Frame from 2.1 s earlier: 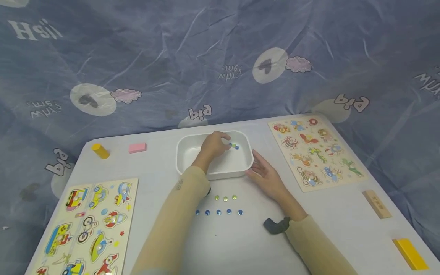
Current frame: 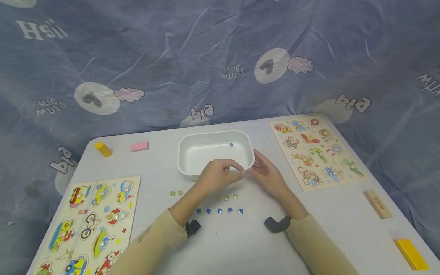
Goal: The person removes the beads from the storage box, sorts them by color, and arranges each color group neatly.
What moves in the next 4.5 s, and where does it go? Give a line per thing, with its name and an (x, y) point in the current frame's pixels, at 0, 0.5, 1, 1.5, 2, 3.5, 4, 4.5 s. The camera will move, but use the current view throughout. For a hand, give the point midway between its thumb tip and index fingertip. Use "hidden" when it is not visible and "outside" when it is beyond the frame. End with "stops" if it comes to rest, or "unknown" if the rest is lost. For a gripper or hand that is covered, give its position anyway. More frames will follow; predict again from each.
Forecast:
yellow glass bead: (243, 171) (245, 192) stops
left hand: (249, 173) (251, 193) (253, 195) (249, 194) (221, 161) (237, 169) (236, 164) (235, 156)

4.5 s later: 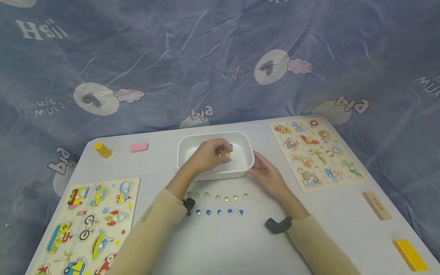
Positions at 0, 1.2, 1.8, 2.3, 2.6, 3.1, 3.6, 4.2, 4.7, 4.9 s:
yellow glass bead: (230, 157) (245, 186) (226, 187) (177, 194) (172, 197) (173, 203) stops
left hand: (236, 157) (251, 186) (231, 188) (183, 195) (179, 200) (179, 203) (176, 198) (212, 165) (233, 165) (234, 168)

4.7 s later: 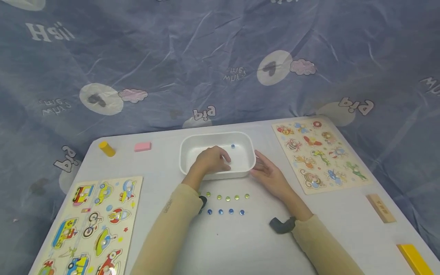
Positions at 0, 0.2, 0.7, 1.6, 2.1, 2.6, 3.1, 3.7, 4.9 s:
yellow glass bead: hidden hidden (227, 169) (223, 153) (199, 163) (182, 189) (183, 197) (185, 202) (185, 207)
left hand: (234, 165) (235, 168) (231, 172) (228, 153) (204, 165) (188, 191) (189, 199) (190, 202) (210, 169)

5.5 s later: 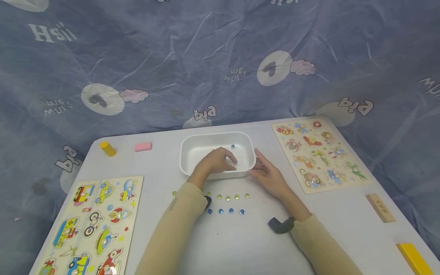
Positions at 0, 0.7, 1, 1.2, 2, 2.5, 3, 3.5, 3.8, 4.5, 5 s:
yellow glass bead: hidden hidden hidden (229, 168) (222, 158) (214, 161) (195, 186) (198, 198) (199, 201) stops
left hand: (241, 167) (251, 171) (246, 171) (235, 172) (227, 160) (218, 162) (201, 190) (203, 200) (204, 202) (202, 186) (204, 169)

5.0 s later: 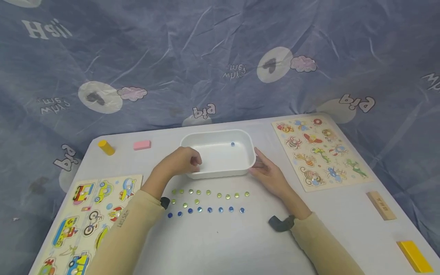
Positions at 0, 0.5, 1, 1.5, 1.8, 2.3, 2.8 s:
blue glass bead: (232, 144) (232, 144) (232, 144) (232, 144) (234, 143) (241, 139) (212, 162)
left hand: (204, 168) (221, 168) (243, 159) (238, 145) (239, 145) (245, 139) (218, 165)

